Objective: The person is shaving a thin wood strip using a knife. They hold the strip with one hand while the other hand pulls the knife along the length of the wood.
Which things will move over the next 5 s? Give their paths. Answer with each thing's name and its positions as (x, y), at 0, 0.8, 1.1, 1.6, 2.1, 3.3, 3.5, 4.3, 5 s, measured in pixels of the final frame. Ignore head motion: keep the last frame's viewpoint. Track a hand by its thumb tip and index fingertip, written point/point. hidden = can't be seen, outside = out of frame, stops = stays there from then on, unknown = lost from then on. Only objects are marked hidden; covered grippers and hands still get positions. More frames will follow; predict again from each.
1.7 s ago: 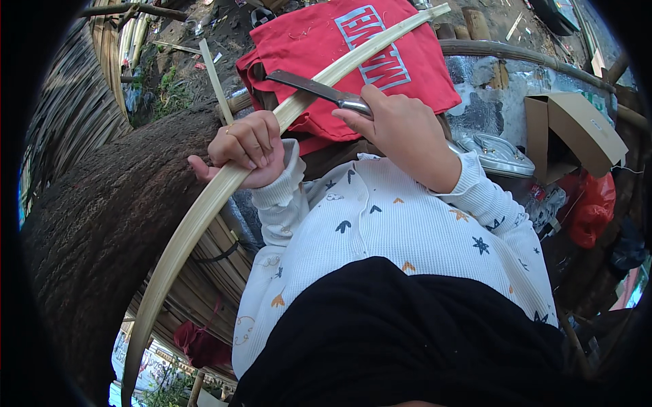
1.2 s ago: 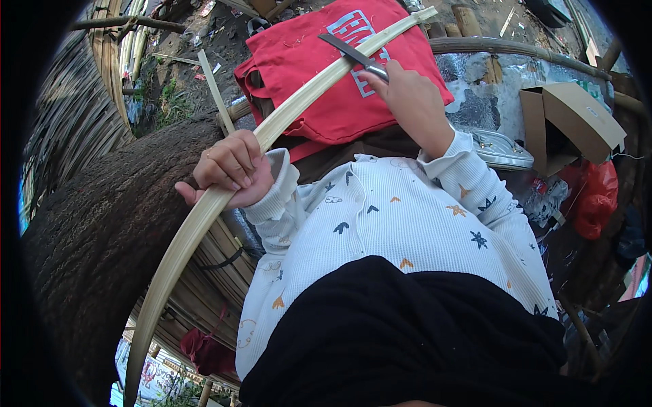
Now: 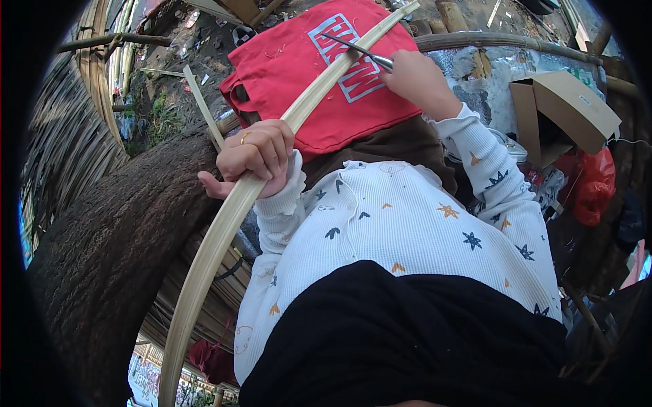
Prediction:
long pale wood strip: (246, 191) (238, 191) (255, 208) (229, 196) (229, 198) (249, 174) (242, 169) (249, 172) (273, 169)
metal-handled knife: (374, 58) (363, 81) (351, 78) (342, 74) (328, 130) (337, 93) (320, 116) (341, 77) (342, 84)
left hand: (192, 180)/(261, 173) (194, 178)/(252, 169) (197, 193)/(270, 182) (171, 200)/(253, 187) (167, 202)/(245, 189) (199, 154)/(267, 159) (198, 156)/(256, 156) (253, 121)/(290, 104) (285, 126)/(300, 96)
right hand: (384, 75)/(396, 71) (341, 107)/(355, 70) (339, 103)/(329, 82) (344, 102)/(351, 70) (330, 149)/(352, 135) (339, 101)/(361, 113) (322, 130)/(349, 123) (339, 85)/(366, 96) (343, 96)/(368, 89)

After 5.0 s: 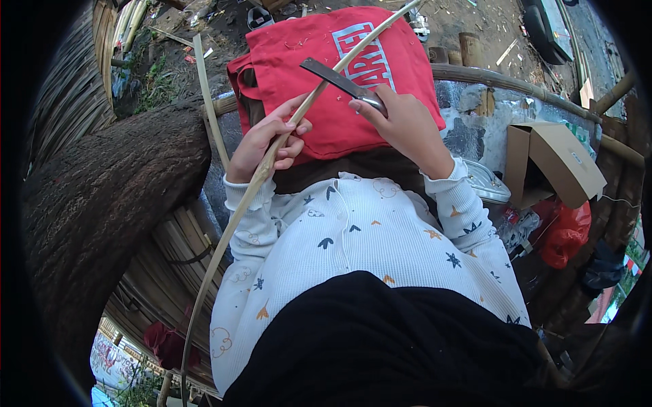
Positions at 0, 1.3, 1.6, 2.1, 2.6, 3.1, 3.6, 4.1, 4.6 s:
long pale wood strip: (268, 163) (291, 174) (287, 175) (286, 179) (286, 181) (283, 151) (286, 157) (284, 150) (285, 149)
metal-handled knife: (357, 92) (361, 86) (361, 83) (382, 46) (399, 21) (405, 36) (412, 22) (380, 54) (376, 54)
left hand: (291, 121)/(311, 94) (322, 115)/(330, 114) (321, 112)/(331, 112) (324, 114)/(333, 108) (319, 123)/(331, 115) (294, 135)/(311, 129) (302, 132)/(315, 126) (295, 134)/(310, 130) (295, 133)/(311, 128)
right hand: (356, 105)/(380, 103) (355, 97)/(381, 93) (353, 93)/(380, 88) (376, 50)/(399, 55) (392, 21)/(410, 31) (403, 41)/(421, 41) (410, 29)/(428, 34) (384, 54)/(402, 44) (379, 60)/(393, 47)

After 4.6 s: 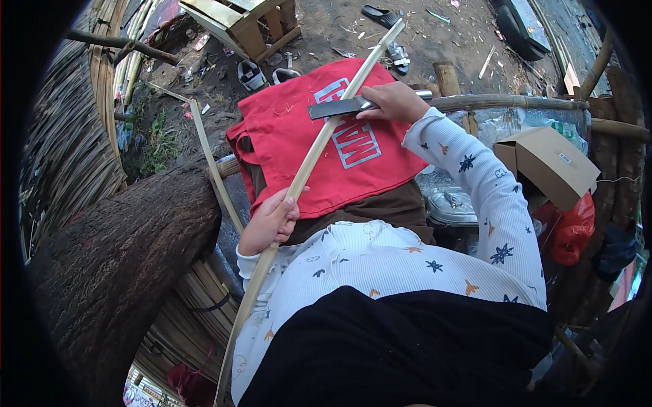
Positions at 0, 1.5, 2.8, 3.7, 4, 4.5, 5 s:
metal-handled knife: (358, 105) (384, 57) (372, 48) (384, 29) (391, 22) (381, 35) (372, 51)
left hand: (293, 195)/(307, 186) (264, 213)/(282, 210) (266, 213)/(285, 209) (267, 212)/(284, 208) (266, 210)/(264, 227) stops
right hand: (361, 110)/(373, 95) (382, 64)/(402, 66) (376, 49)/(396, 52) (380, 34)/(394, 41) (388, 27)/(406, 38) (378, 41)/(398, 44) (369, 51)/(388, 49)

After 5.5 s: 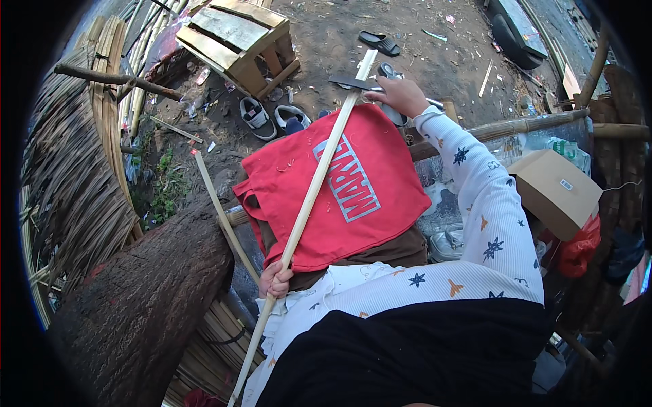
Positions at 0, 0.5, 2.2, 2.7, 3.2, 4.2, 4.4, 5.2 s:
long pale wood strip: (290, 246) (292, 244) (299, 223) (328, 224) (327, 228) (326, 234) (324, 234) (324, 242)
metal-handled knife: (371, 88) (376, 68) (388, 135) (387, 175) (385, 157) (399, 147) (395, 151) (404, 148)
left hand: (277, 261)/(292, 259) (279, 260)/(292, 258) (287, 223)/(314, 213) (327, 222)/(344, 217) unknown
right hand: (367, 92)/(385, 85) (374, 74)/(390, 78) (396, 152)/(400, 146) (390, 184)/(413, 191) (384, 168)/(408, 170) (399, 157)/(418, 153) (394, 162)/(415, 156) (406, 156)/(425, 150)

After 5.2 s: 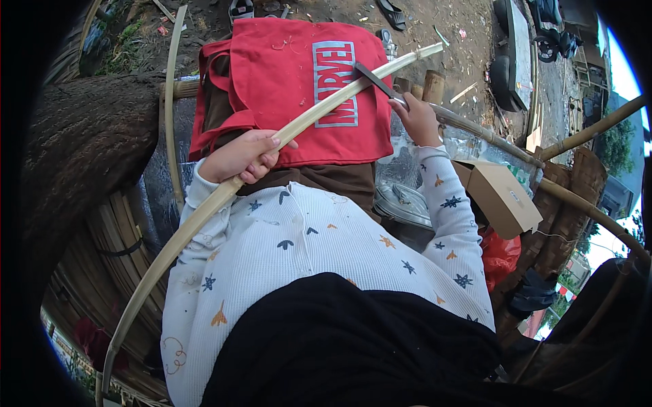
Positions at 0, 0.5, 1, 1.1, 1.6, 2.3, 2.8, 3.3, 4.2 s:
long pale wood strip: (279, 139) (282, 134) (292, 131) (292, 133) (284, 133) (281, 134) (289, 138) (288, 140) (283, 148)
metal-handled knife: (389, 92) (369, 98) (357, 118) (373, 101) (383, 104) (366, 113) (387, 106) (390, 92) (317, 145)
left hand: (280, 135)/(293, 144) (285, 128)/(300, 137) (296, 124)/(311, 133) (295, 125)/(311, 135) (284, 122)/(304, 131) (282, 120)/(299, 126) (294, 127)/(305, 140) (296, 126)/(305, 139) (292, 139)/(290, 151)
right hand: (390, 98)/(406, 104) (367, 108)/(386, 108) (355, 131)/(379, 138) (370, 115)/(391, 127) (377, 119)/(396, 129) (363, 125)/(383, 132) (380, 117)/(397, 128) (388, 101)/(403, 114) (313, 158)/(343, 156)

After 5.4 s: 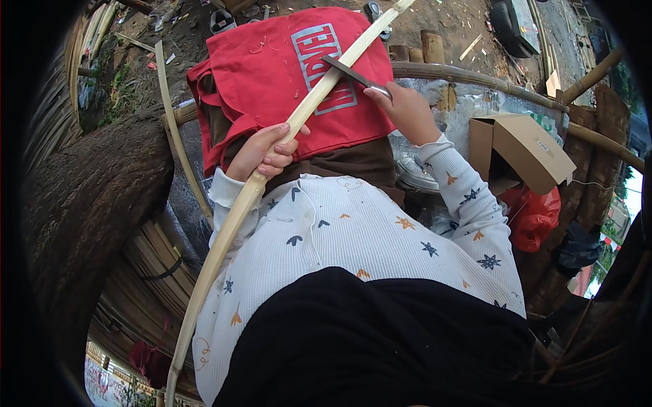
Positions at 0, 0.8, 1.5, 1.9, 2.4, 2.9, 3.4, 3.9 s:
long pale wood strip: (285, 133) (281, 129) (281, 139) (280, 127) (217, 120) (206, 129) (197, 127) (176, 140)
metal-handled knife: (367, 83) (385, 53) (381, 48) (365, 83) (365, 44) (333, 33) (302, 104) (297, 98)
red Marvel tote bag: (291, 85) (291, 85) (291, 85) (291, 85) (291, 85) (299, 63) (293, 71) (293, 113)
left hand: (286, 120)/(305, 128) (278, 115)/(300, 119) (279, 125)/(298, 131) (275, 118)/(296, 125) (213, 118)/(234, 113) (203, 130)/(220, 124) (192, 123)/(214, 114) (166, 134)/(189, 119)
right hand: (367, 93)/(391, 98) (382, 61)/(401, 70) (380, 54)/(395, 61) (373, 80)/(378, 106) (364, 56)/(380, 64) (346, 46)/(361, 39) (332, 119)/(330, 98) (317, 114)/(308, 106)

